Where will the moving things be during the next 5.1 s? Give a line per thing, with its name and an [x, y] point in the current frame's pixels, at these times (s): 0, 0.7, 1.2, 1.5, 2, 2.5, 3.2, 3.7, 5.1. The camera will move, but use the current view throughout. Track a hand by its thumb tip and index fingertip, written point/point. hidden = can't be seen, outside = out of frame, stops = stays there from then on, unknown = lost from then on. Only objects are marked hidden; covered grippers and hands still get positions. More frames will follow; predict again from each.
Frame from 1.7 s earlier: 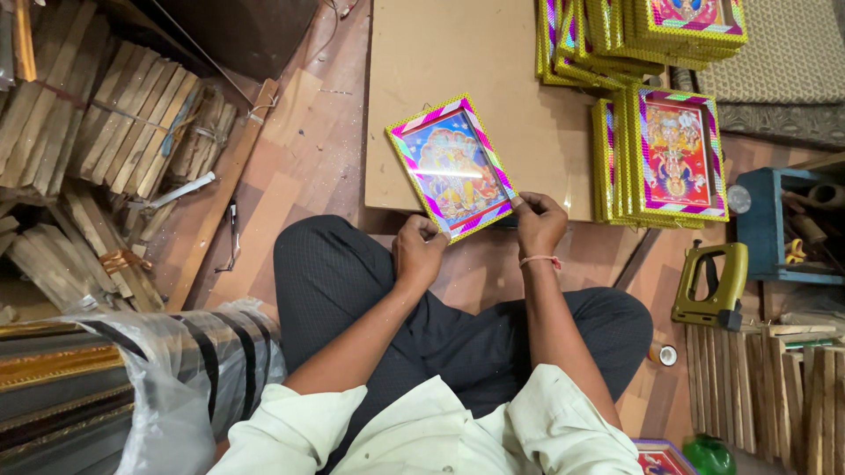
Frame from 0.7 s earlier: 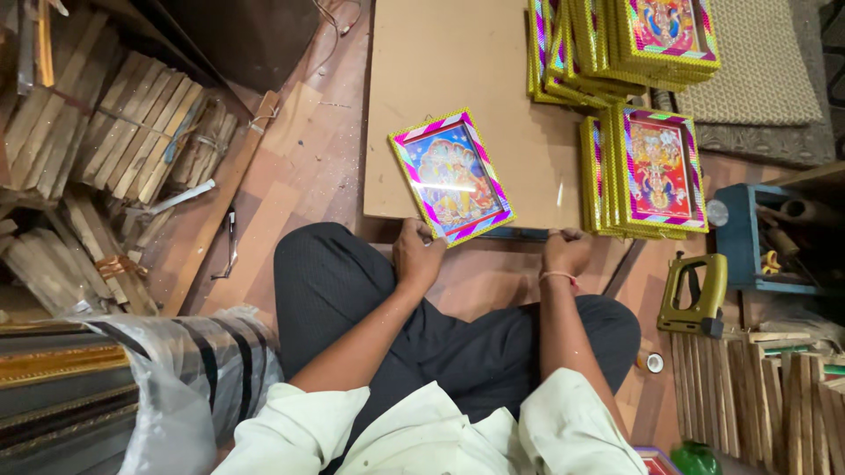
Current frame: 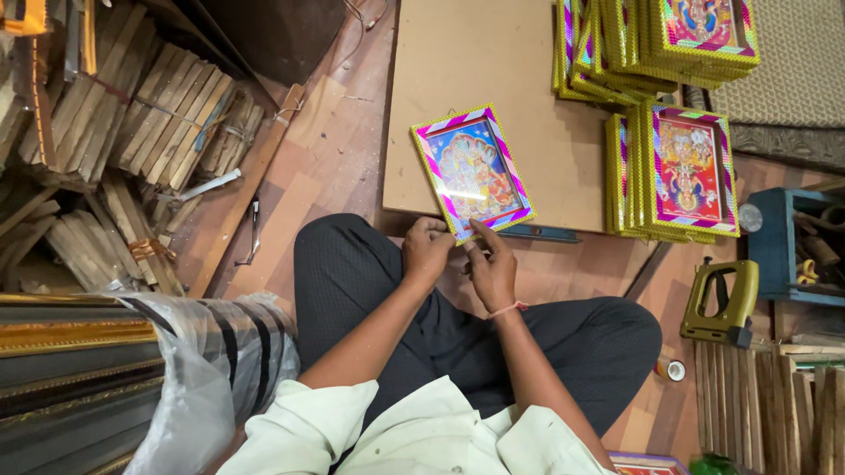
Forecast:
yellow picture frame with striped trim: [473, 173] [471, 173] [469, 175] [470, 175] [484, 188] [573, 254] [675, 223] [712, 167] [712, 170]
small roll of shiny pink striped tape: [437, 235] [437, 238] [437, 241] [440, 249] [447, 264] [452, 281] [457, 304] [450, 289] [433, 278]
small metal blade: hidden hidden hidden [564, 199] hidden hidden hidden [558, 240] [558, 240]
left hand: [451, 235]/[443, 229] [451, 235]/[444, 228] [437, 221]/[440, 224] [465, 236]/[454, 241] [460, 234]/[464, 244] [473, 260]/[475, 269] [474, 280]/[477, 283] [462, 266]/[466, 273] [438, 254]/[446, 261]
right hand: [467, 245]/[472, 223] [465, 245]/[469, 224] [507, 235]/[514, 220] [570, 211]/[583, 202] [493, 220]/[495, 210] [636, 286]/[614, 263] [664, 260]/[662, 237] [737, 188]/[738, 182] unknown

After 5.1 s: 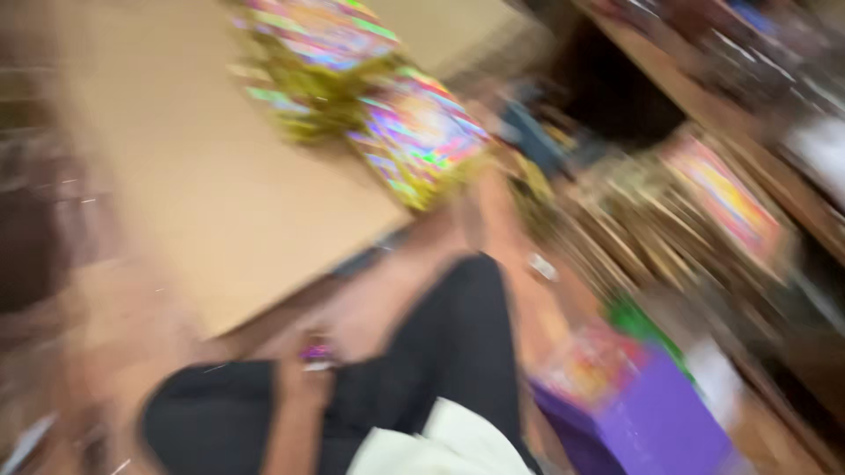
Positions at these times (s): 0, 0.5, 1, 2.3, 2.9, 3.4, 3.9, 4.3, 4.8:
yellow picture frame with deity print: hidden hidden [662, 271] [302, 251] [309, 241] stops
small stack of plain yellow picture frames: hidden hidden [650, 284] [300, 262] [306, 251] stops
small roll of shiny pink striped tape: [316, 355] [320, 342] [334, 355] [291, 346] [316, 339] [325, 354] [328, 344] [285, 335] [289, 325]
left hand: [304, 332]/[316, 331] [307, 314]/[325, 312] [323, 331]/[337, 329] [287, 312]/[291, 325] [314, 338]/[273, 311] [341, 357]/[294, 317] [342, 343]/[323, 337] [306, 318]/[296, 335] [307, 307]/[296, 331]

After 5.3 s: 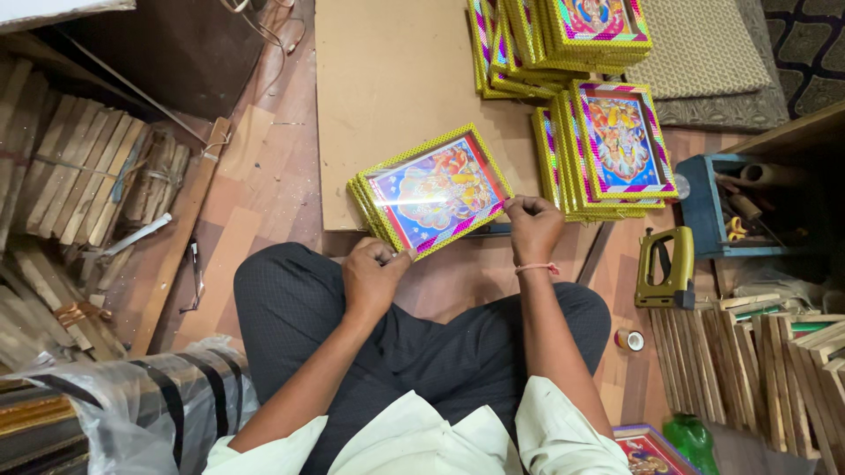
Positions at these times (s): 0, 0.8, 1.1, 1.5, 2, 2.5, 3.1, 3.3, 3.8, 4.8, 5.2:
small roll of shiny pink striped tape: [385, 259] [384, 260] [385, 259] [387, 257] [388, 251] [389, 250] [394, 269] [393, 271] [393, 272] [385, 260] [389, 275]
small metal blade: hidden hidden hidden hidden hidden hidden [424, 266] [420, 267] [421, 268] [421, 275] [528, 233]
left hand: [410, 254]/[389, 268] [408, 253]/[393, 248] [406, 253]/[392, 247] [406, 253]/[393, 250] [408, 251]/[393, 247] [405, 252]/[394, 250] [398, 252]/[396, 249] [398, 253]/[397, 250] [398, 255]/[396, 249] [384, 237]/[391, 237] [369, 171]/[362, 171]
right hand: [509, 201]/[513, 202] [512, 198]/[514, 192] [511, 199]/[514, 195] [438, 239]/[480, 225] [525, 216]/[535, 209] [523, 223]/[528, 211] [426, 267]/[426, 245] [418, 268]/[420, 247] [418, 269]/[420, 247] [424, 271]/[427, 248] [527, 225]/[534, 214]

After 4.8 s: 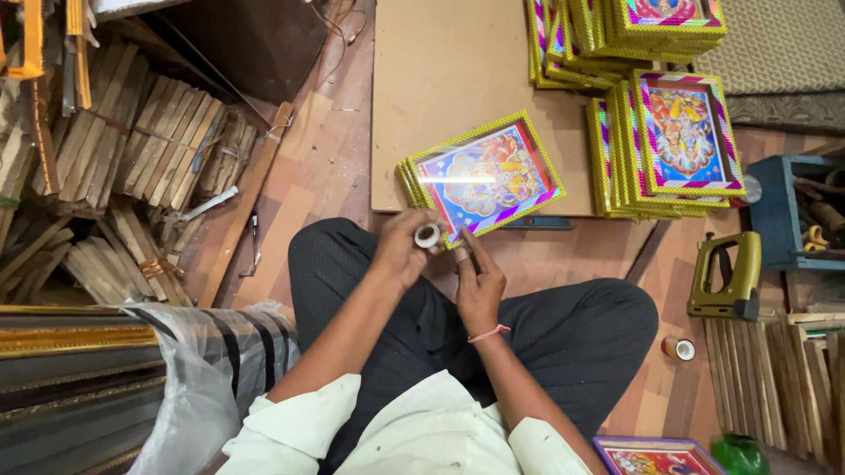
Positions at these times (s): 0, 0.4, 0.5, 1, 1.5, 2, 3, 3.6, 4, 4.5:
yellow picture frame with deity print: [486, 178] [487, 180] [489, 180] [492, 181] [457, 181] stops
small roll of shiny pink striped tape: [426, 236] [430, 251] [431, 255] [435, 274] [440, 295] [455, 275] [425, 252] stops
small metal blade: [461, 253] [573, 223] [570, 221] hidden hidden hidden hidden hidden hidden hidden
left hand: [428, 214]/[434, 215] [418, 149]/[411, 150] [431, 144]/[416, 145] [434, 178]/[413, 159] [440, 273]/[437, 250] [471, 286]/[451, 227] [446, 248]/[427, 256] [445, 246]/[427, 255] [445, 247]/[427, 256] [447, 245]/[430, 246]
right hand: [464, 249]/[469, 228] [572, 214]/[581, 203] [570, 211]/[580, 201] [468, 241]/[486, 230] [530, 211]/[528, 204] [490, 268]/[479, 258] [523, 219]/[525, 219] [524, 217]/[529, 215] stops

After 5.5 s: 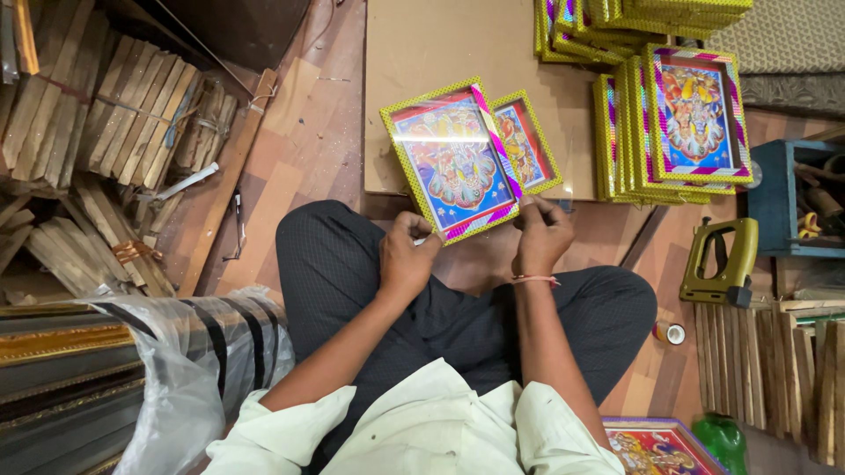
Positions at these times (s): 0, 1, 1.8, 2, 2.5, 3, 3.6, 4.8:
yellow picture frame with deity print: [453, 161] [459, 162] [459, 162] [459, 162] [461, 163] [463, 163] [473, 172] [475, 172]
small roll of shiny pink striped tape: [419, 241] hidden hidden hidden [406, 225] [418, 247] [432, 275] [448, 266]
small metal blade: hidden [554, 208] [462, 248] [462, 247] [557, 218] hidden hidden hidden
left hand: [441, 231]/[426, 228] [443, 230]/[426, 220] [442, 232]/[435, 225] [442, 232]/[436, 226] [403, 197]/[409, 198] [402, 97]/[394, 109] [432, 249]/[424, 233] [463, 274]/[446, 268]
right hand: [526, 197]/[529, 194] [558, 199]/[569, 193] [461, 250]/[461, 218] [460, 249]/[460, 219] [553, 219]/[562, 201] [525, 214]/[527, 214] [550, 184]/[550, 177] [469, 258]/[466, 257]

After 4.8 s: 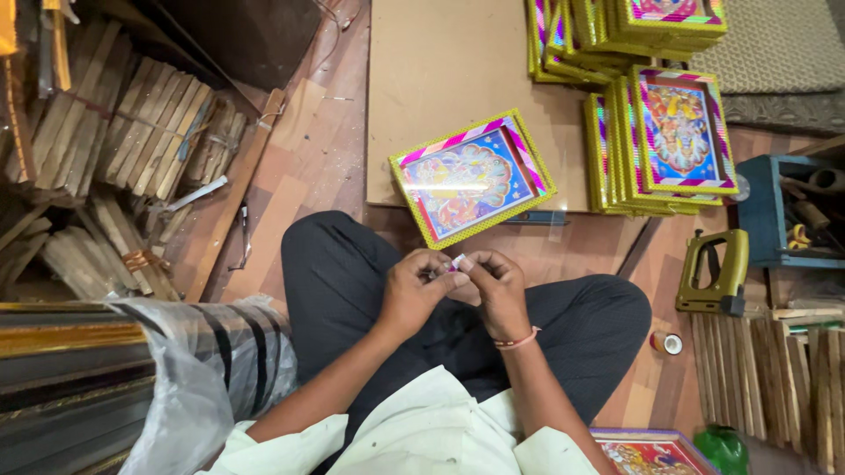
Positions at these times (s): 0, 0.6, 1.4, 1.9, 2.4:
small roll of shiny pink striped tape: [446, 269] [408, 245] [411, 246] stops
left hand: [461, 276]/[445, 271] [431, 239]/[414, 250] [429, 240]/[422, 225] [431, 242]/[425, 226] [438, 241]/[425, 247]
right hand: [467, 262]/[464, 261] [546, 195]/[546, 194] [544, 194]/[546, 193] [539, 195]/[550, 186] [548, 191]/[549, 190]

